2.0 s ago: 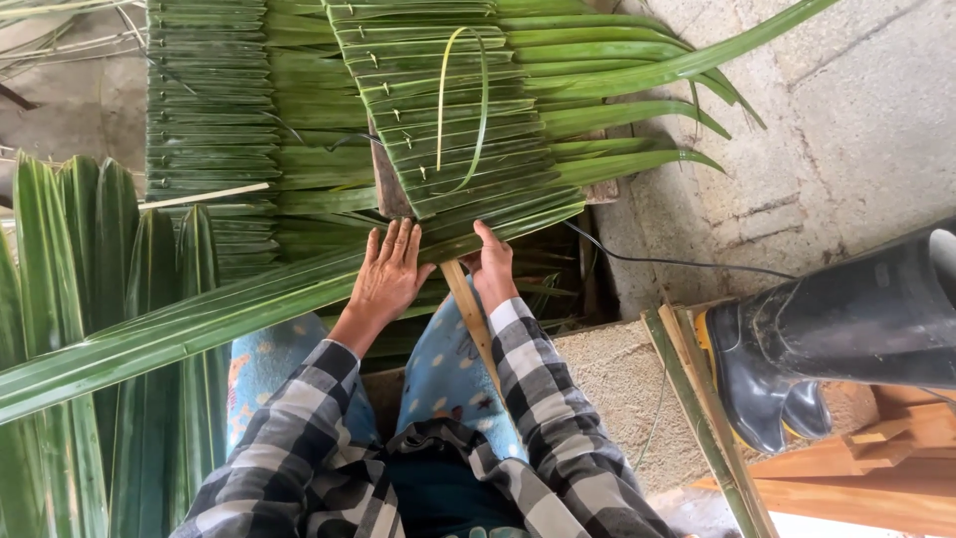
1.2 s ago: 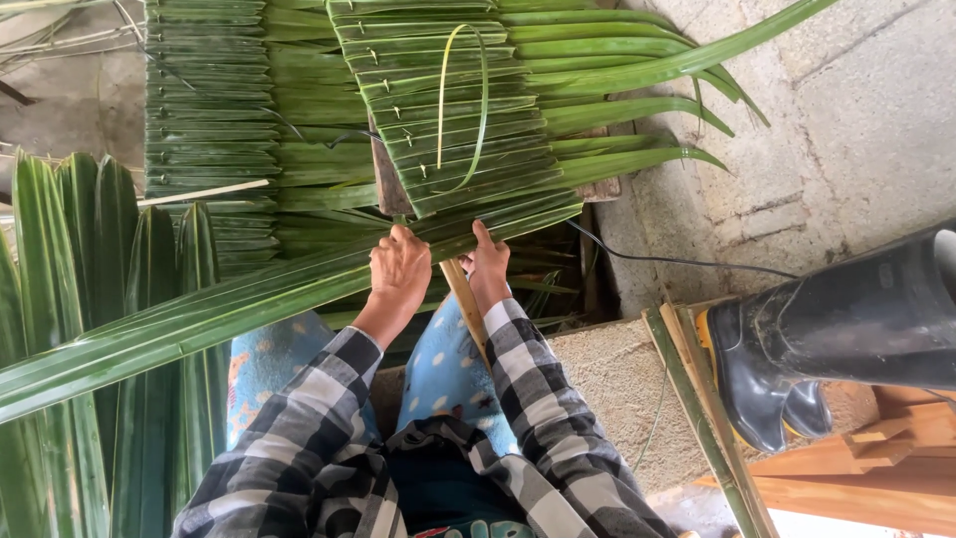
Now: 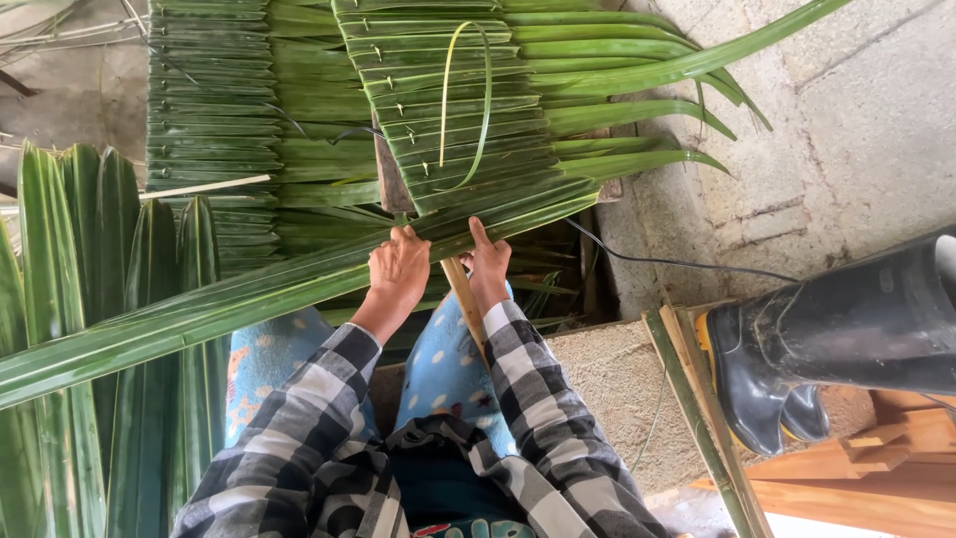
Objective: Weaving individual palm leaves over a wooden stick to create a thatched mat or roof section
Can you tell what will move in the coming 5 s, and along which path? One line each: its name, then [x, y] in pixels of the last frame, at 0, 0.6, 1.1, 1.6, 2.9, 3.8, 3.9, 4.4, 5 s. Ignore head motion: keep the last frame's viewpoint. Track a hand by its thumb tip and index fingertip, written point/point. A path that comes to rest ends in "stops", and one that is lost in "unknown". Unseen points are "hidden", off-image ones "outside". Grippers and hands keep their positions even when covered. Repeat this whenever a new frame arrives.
long green palm leaf: [306, 276] [305, 279] [308, 284] [303, 288] [494, 237] [563, 244] [566, 239] [561, 183] [552, 230]
left hand: [429, 246]/[406, 233] [427, 244]/[404, 236] [440, 228]/[422, 247] [458, 225]/[427, 244] [452, 226]/[445, 239] [455, 230]/[445, 240] [455, 232]/[447, 237] [445, 228]/[440, 234] [439, 223]/[436, 237]
right hand: [471, 217]/[484, 237] [471, 218]/[481, 237] [470, 222]/[479, 240] [472, 230]/[480, 242] [530, 219]/[509, 234] [521, 240]/[530, 242] [518, 239]/[521, 239] [509, 206]/[521, 206] [521, 227]/[545, 233]

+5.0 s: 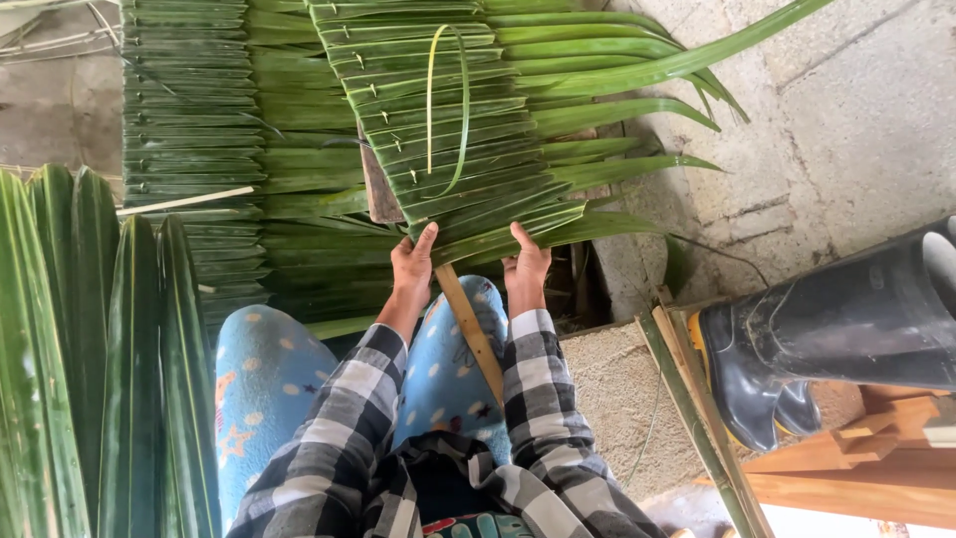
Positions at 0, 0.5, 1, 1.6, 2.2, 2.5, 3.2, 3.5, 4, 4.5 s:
long green palm leaf: [547, 229] [557, 245] [555, 237] [588, 249] [593, 233] [593, 221] [590, 215] [586, 213] [582, 205] [578, 204]
right hand: [515, 226]/[539, 232] [520, 235]/[528, 242] [621, 243]/[603, 241] [682, 221]/[709, 219] [662, 179]/[699, 172] [660, 196]/[675, 202] [529, 202]/[520, 236] [515, 209]/[507, 224] [507, 203]/[514, 225] [508, 204]/[526, 230]

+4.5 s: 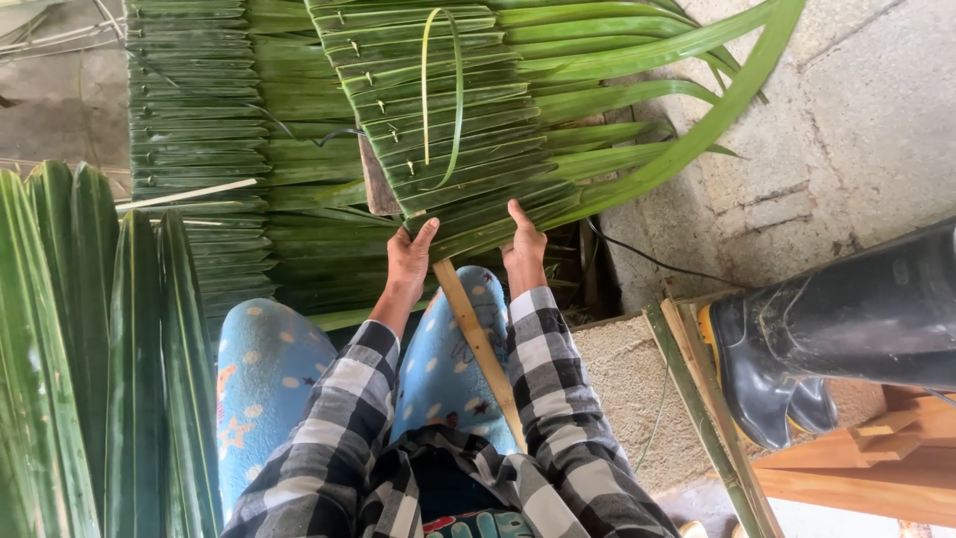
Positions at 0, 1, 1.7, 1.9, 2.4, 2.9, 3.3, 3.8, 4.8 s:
long green palm leaf: [583, 199] [584, 229] [578, 229] [576, 223] [568, 213] [567, 211] [568, 209] [569, 188] [566, 192]
left hand: [437, 217]/[431, 225] [402, 246]/[432, 247] [406, 261]/[451, 264] [403, 257]/[454, 265] [394, 253]/[458, 268] [392, 250]/[464, 268] [374, 243]/[441, 257] [416, 204]/[412, 223] [399, 193]/[403, 214]
right hand: [511, 198]/[529, 224] [519, 206]/[536, 238] [511, 205]/[524, 231] [510, 206]/[523, 231] [503, 196]/[516, 221] [502, 194]/[516, 220] [502, 190]/[517, 218] [496, 185]/[518, 215] [434, 198]/[452, 218]

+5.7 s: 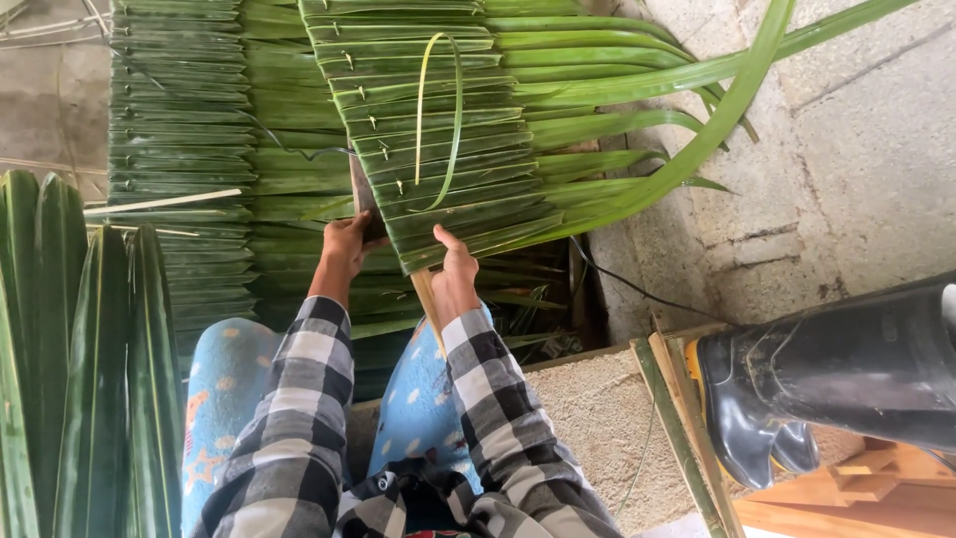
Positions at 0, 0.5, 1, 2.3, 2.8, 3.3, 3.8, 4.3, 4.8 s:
thin yellow-green stitching strip: [451, 42] [451, 42] [451, 42] [443, 37] [444, 39] [437, 40] [401, 36] [394, 107] [414, 141]
left hand: [366, 210]/[367, 218] [356, 227]/[362, 225] [359, 224]/[358, 229] [413, 169]/[408, 168] [414, 176]/[407, 170] [415, 170]/[405, 167] [397, 168]/[387, 167] [408, 214]/[398, 212] [415, 219]/[402, 218]
right hand: [423, 210]/[457, 245] [426, 214]/[450, 239] [427, 215]/[452, 240] [425, 222]/[446, 240] [426, 223]/[444, 240] [425, 223]/[445, 240] [426, 222]/[444, 239] [428, 223]/[448, 242] [429, 227]/[435, 235]

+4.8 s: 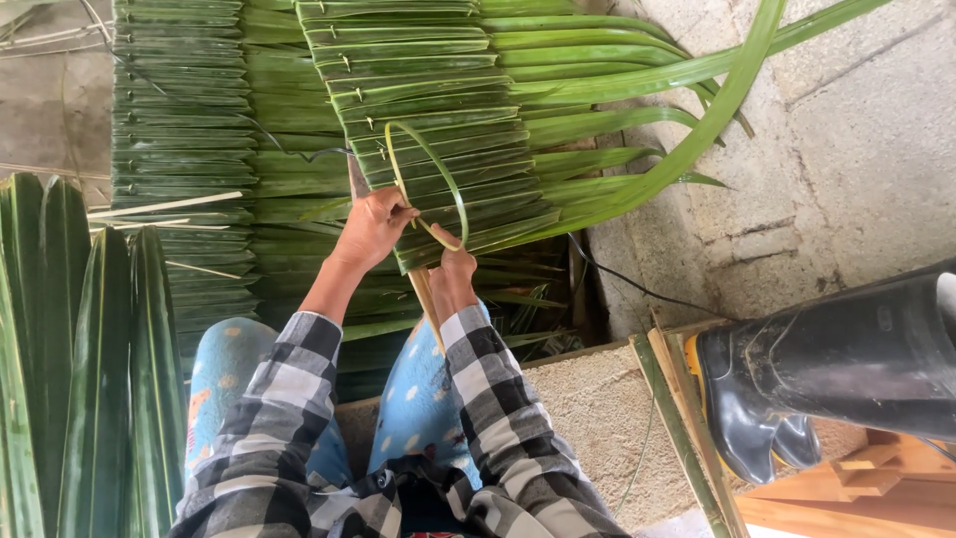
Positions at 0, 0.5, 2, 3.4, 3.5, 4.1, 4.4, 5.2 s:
thin yellow-green stitching strip: [414, 134] [447, 135] [424, 99] [429, 183] stops
left hand: [416, 216]/[404, 215] [419, 214]/[406, 213] [396, 244]/[398, 241] [402, 263]/[405, 256] [403, 263]/[409, 259] [412, 266]/[415, 266] [413, 266]/[413, 267] [419, 260]/[422, 257]

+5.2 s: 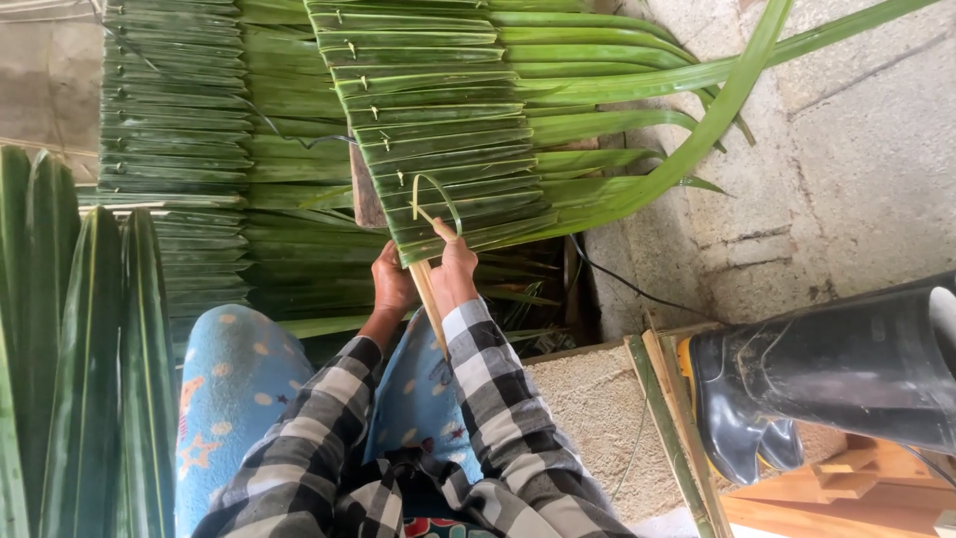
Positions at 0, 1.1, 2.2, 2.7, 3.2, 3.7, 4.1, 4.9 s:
thin yellow-green stitching strip: [433, 181] [440, 187] [444, 143] [432, 133] [421, 134] [424, 133] [460, 130] [460, 130]
left hand: [418, 256]/[421, 252] [426, 219]/[423, 221] [409, 52]/[410, 52] [419, 159]/[420, 170] [418, 181]/[408, 181] [412, 180]/[412, 180] [424, 222]/[438, 198] [465, 253]/[478, 259]
right hand: [424, 212]/[448, 232] [434, 220]/[452, 242] [440, 233]/[441, 243] [432, 223]/[451, 247] [434, 221]/[453, 243] [433, 219]/[450, 241] [436, 213]/[452, 239] [443, 223]/[453, 246]

